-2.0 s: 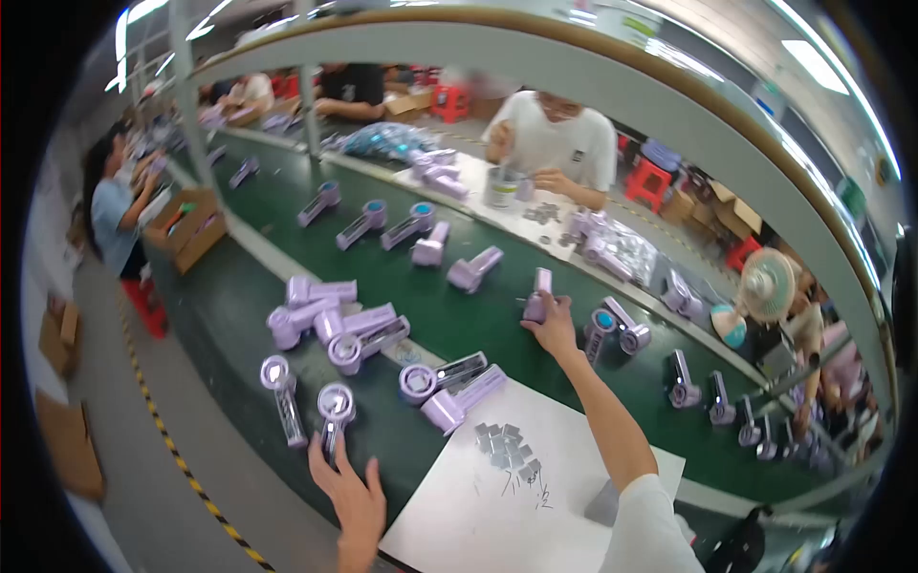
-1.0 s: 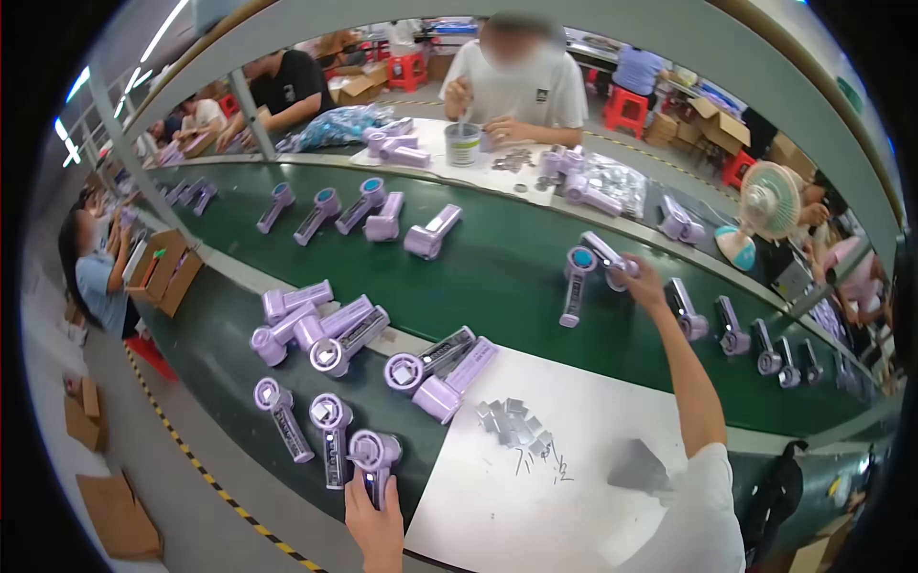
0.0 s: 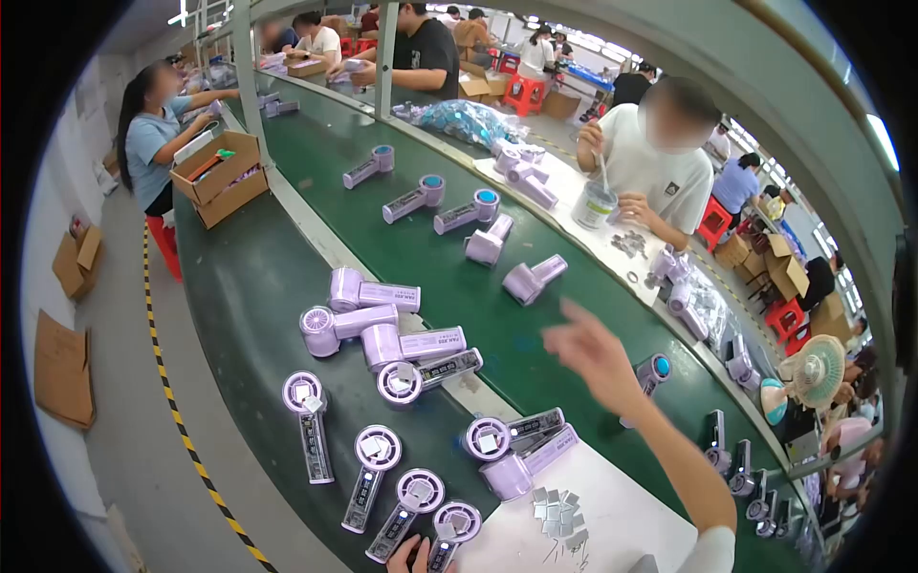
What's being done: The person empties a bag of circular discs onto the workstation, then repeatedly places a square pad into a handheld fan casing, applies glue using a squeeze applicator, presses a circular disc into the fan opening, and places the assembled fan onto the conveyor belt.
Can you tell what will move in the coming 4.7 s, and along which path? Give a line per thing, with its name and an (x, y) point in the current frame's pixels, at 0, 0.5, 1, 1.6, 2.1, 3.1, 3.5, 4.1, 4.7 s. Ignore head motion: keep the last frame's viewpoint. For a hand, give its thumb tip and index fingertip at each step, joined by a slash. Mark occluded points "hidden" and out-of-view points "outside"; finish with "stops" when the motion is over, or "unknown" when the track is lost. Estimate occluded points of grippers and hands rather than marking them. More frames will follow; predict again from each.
purple handheld fan: (407, 510) (407, 510) (407, 510) (415, 511) (424, 518) (741, 563) outside outside hidden
purple handheld fan: (450, 533) (444, 548) (451, 557) (455, 537) (464, 541) outside outside outside hidden
pair of purple handheld fans: (518, 448) (518, 448) (518, 448) (507, 453) (565, 478) outside outside outside hidden
left hand: (450, 567)/(433, 543) outside/(408, 561) outside/(424, 568) (446, 555)/(418, 540) (450, 554)/(422, 544) outside/(708, 567) outside (676, 505)/(681, 487) outside
right hand: (563, 349)/(554, 337) (550, 234)/(530, 244) (645, 392)/(660, 368) (541, 480)/(528, 455) (576, 523)/(586, 494) outside outside outside (653, 341)/(641, 341)

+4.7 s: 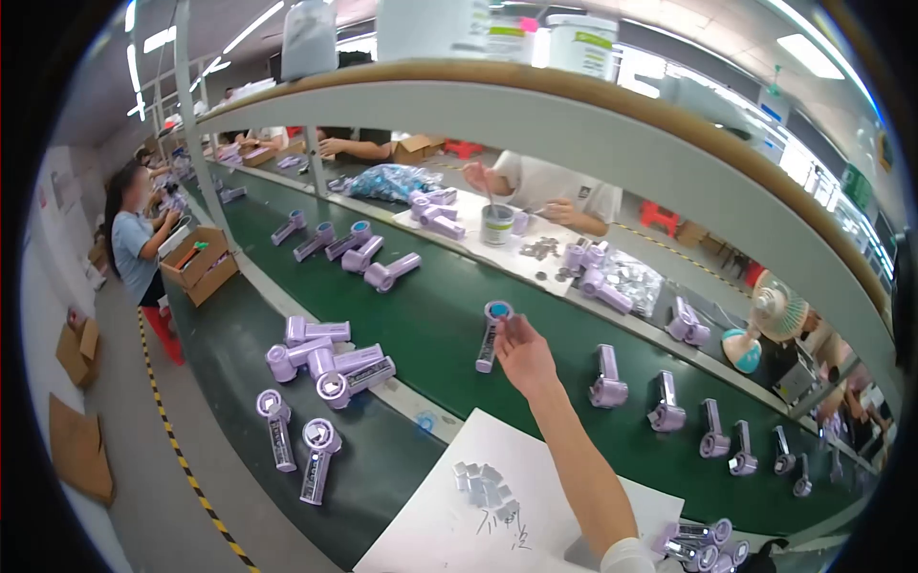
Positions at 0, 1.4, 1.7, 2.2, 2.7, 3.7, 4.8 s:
clear bag of blue and silver discs: (390, 182) (390, 182) (390, 182) (390, 182) (390, 182) (459, 403) (465, 570)
left hand: (596, 564)/(596, 555) (524, 386)/(530, 375) (544, 433)/(549, 423) (415, 540)/(408, 523) (413, 539)/(408, 521) (404, 533)/(399, 521) outside

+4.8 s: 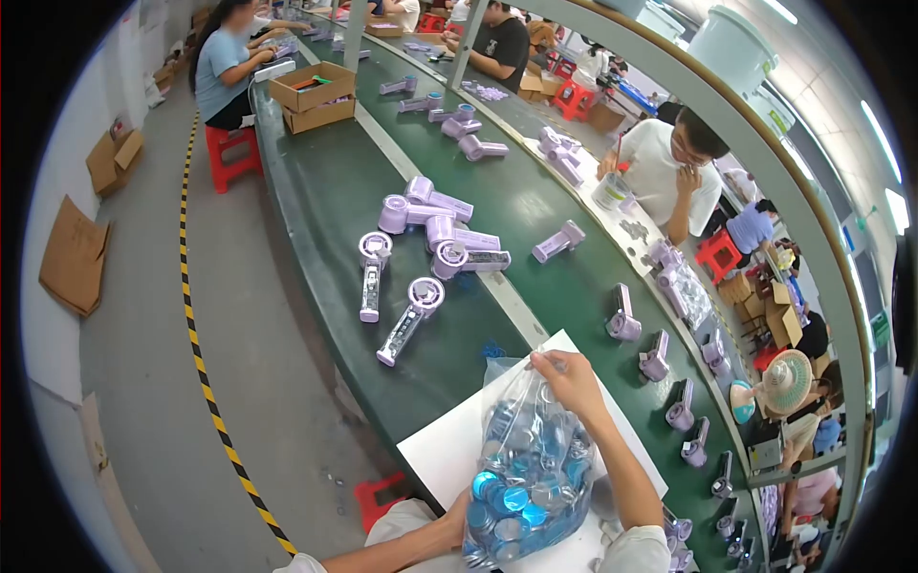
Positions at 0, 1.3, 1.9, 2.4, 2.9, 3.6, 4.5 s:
clear bag of blue and silver discs: (528, 470) (519, 431) (530, 439) (537, 440) (555, 441) (571, 449) (660, 521)
left hand: (499, 480)/(523, 487) (480, 446)/(476, 444) (500, 452)/(495, 446) (491, 447)/(495, 445) (494, 462)/(494, 450) (518, 452)/(495, 416) (540, 512)/(543, 508)
right hand: (534, 356)/(534, 368) (564, 409)/(564, 405) (572, 425)/(567, 419) (581, 427)/(582, 413) (610, 436)/(601, 419) (626, 425)/(615, 413) (662, 484)/(663, 494)

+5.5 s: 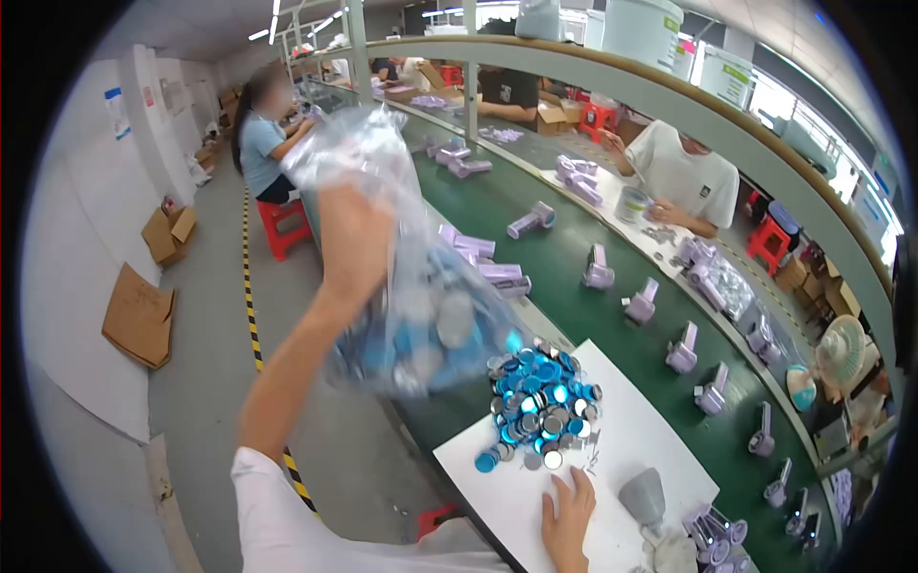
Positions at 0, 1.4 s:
clear bag of blue and silver discs: (413, 294) (437, 195)
left hand: (386, 193)/(379, 198) (452, 169)/(451, 158)

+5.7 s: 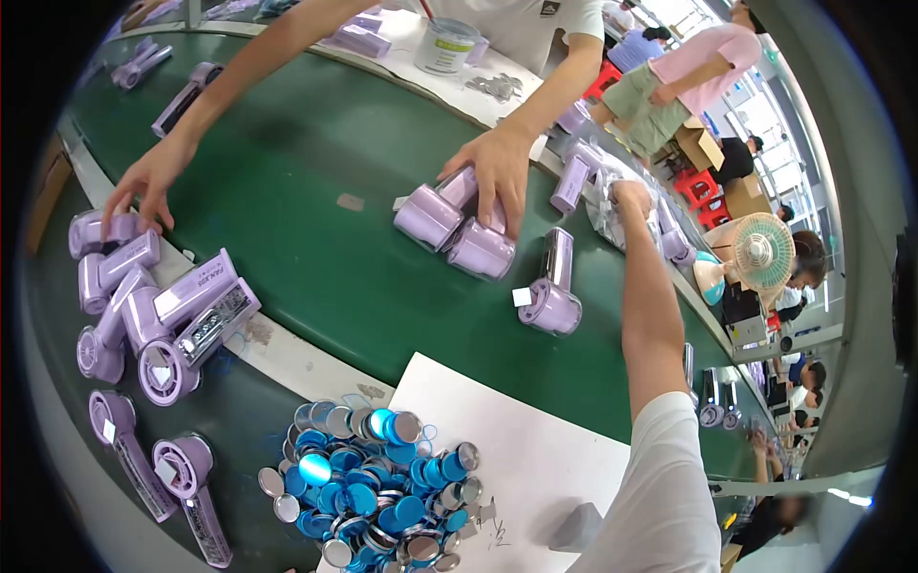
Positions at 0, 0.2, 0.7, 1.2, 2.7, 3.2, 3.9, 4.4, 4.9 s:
clear bag of silver square pads: hidden (624, 206) (622, 215) (621, 216) (635, 182) stops
handful of silver square pads: hidden hidden hidden (636, 203) (475, 516) (491, 531) stops
few silver square pads: hidden hidden hidden hidden hidden hidden hidden (524, 134) (499, 204)

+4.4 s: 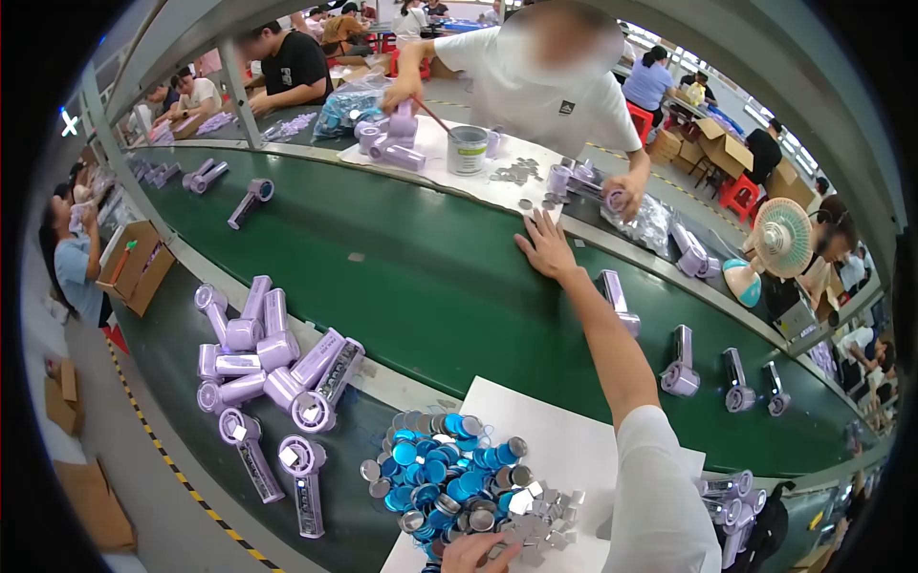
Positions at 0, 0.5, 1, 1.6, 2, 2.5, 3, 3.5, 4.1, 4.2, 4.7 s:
few silver square pads: (536, 211) (530, 268) (511, 266) (516, 274) (547, 353) (559, 381) hidden hidden hidden hidden hidden
silver square pad: hidden hidden hidden hidden (537, 292) (522, 296) (511, 307) (510, 300) (538, 406) (537, 450) hidden
purple handheld fan: (620, 308) (620, 308) (620, 308) (620, 308) (620, 308) (620, 308) (580, 295) (666, 557) outside outside outside
left hand: (498, 549)/(511, 542) (498, 555)/(509, 549) (499, 362)/(505, 349) (491, 308)/(492, 296) (532, 311)/(528, 282) (517, 300)/(518, 292) (488, 327)/(482, 311) (516, 311)/(506, 299) (544, 406)/(538, 398) (545, 454)/(546, 441) outside
right hand: (518, 239)/(529, 214) (548, 241)/(565, 229) (500, 263)/(512, 247) (505, 261)/(511, 276) (540, 353)/(554, 377) (557, 407)/(556, 401) (570, 328)/(578, 283) (697, 527)/(687, 499) outside outside (609, 545)/(635, 499)

